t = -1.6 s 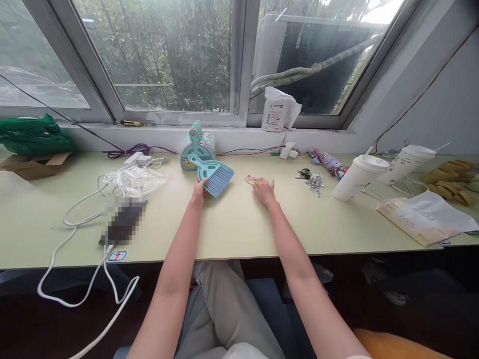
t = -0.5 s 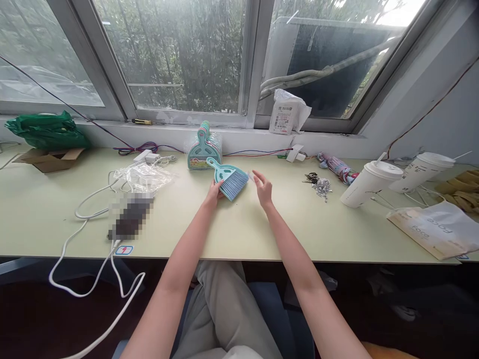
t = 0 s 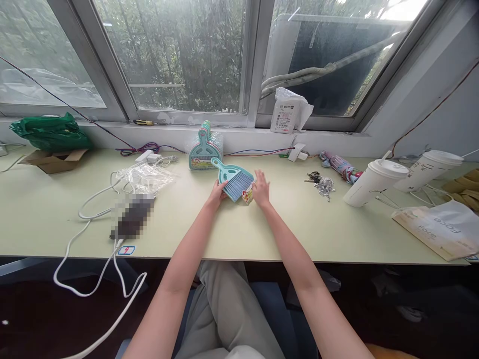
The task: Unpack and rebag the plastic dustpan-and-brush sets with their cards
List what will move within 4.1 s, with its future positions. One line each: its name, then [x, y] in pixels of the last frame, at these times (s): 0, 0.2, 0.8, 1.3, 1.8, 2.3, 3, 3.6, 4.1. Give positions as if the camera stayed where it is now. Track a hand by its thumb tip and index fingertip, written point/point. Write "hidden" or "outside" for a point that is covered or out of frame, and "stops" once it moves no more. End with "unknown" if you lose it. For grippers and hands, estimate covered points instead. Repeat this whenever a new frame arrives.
teal dustpan-and-brush set: [234, 182] [232, 180] [228, 181] [239, 180] [238, 179] [238, 177] [238, 176] [244, 175] [245, 177]
colorful printed card: [249, 194] [251, 194] [253, 178] [245, 187] [243, 186] [244, 183] [243, 181] [249, 181] [250, 182]
clear plastic bag: [147, 178] [147, 178] [147, 178] [147, 178] [147, 178] [147, 178] [147, 178] [147, 178] [177, 191]
left hand: [230, 181]/[227, 178] [227, 180]/[224, 177] [227, 181]/[222, 178] [238, 189]/[232, 179] [235, 187]/[231, 179] [234, 182]/[234, 178] [224, 179]/[226, 177] [191, 185]/[179, 178] [200, 186]/[190, 182]
right hand: [251, 182]/[253, 170] [257, 186]/[261, 181] [252, 181]/[255, 178] [251, 183]/[254, 185] unknown

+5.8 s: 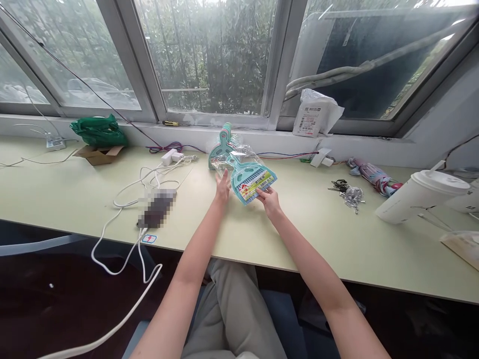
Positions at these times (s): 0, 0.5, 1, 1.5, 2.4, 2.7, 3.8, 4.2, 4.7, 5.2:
teal dustpan-and-brush set: [249, 177] [257, 172] [261, 172] [265, 170] [267, 170] [268, 172] [268, 169] [263, 170] [252, 172] [251, 178]
colorful printed card: [255, 185] [260, 182] [264, 182] [268, 181] [268, 183] [269, 185] [270, 179] [264, 181] [255, 181] [253, 184]
clear plastic bag: [237, 161] [250, 166] [259, 166] [263, 166] [267, 168] [268, 172] [267, 172] [263, 174] [252, 175] [249, 181]
left hand: [235, 170]/[232, 168] [253, 185]/[254, 179] [256, 185]/[252, 175] [258, 181]/[260, 176] [261, 185]/[257, 177] [262, 186]/[258, 178] [260, 190]/[265, 186] [256, 184]/[254, 175] [246, 183]/[243, 175] [244, 188]/[246, 184]
right hand: [256, 189]/[259, 185] [261, 186]/[265, 183] [268, 182]/[269, 181] [271, 180]/[272, 179] [275, 179]/[273, 180] [287, 178]/[283, 181] [272, 183]/[275, 180] [268, 184]/[272, 181] [268, 185]/[266, 188] [271, 185]/[269, 186]

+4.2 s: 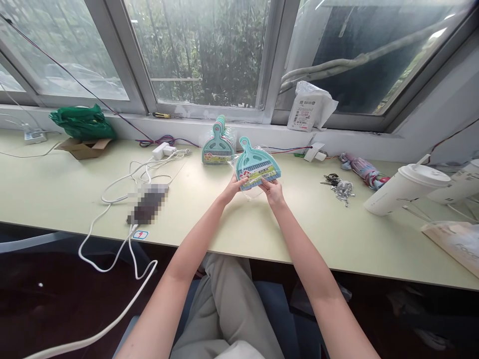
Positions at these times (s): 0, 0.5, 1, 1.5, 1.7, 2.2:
teal dustpan-and-brush set: [256, 165] [246, 167] [245, 173] [249, 172] [251, 173] [262, 169]
colorful printed card: [257, 176] [248, 175] [247, 178] [250, 182] [252, 184] [260, 178]
clear plastic bag: [255, 168] [246, 169] [243, 174] [248, 174] [250, 175] [261, 170]
left hand: [250, 178]/[248, 169] [239, 177]/[237, 170] [238, 182]/[239, 178] [242, 189]/[244, 184] [244, 191]/[245, 183] [245, 186]/[249, 179]
right hand: [262, 178]/[265, 175] [262, 180]/[259, 182] [265, 179]/[263, 181] [267, 179]/[265, 180] [264, 182]/[269, 172] [270, 181]/[276, 177]

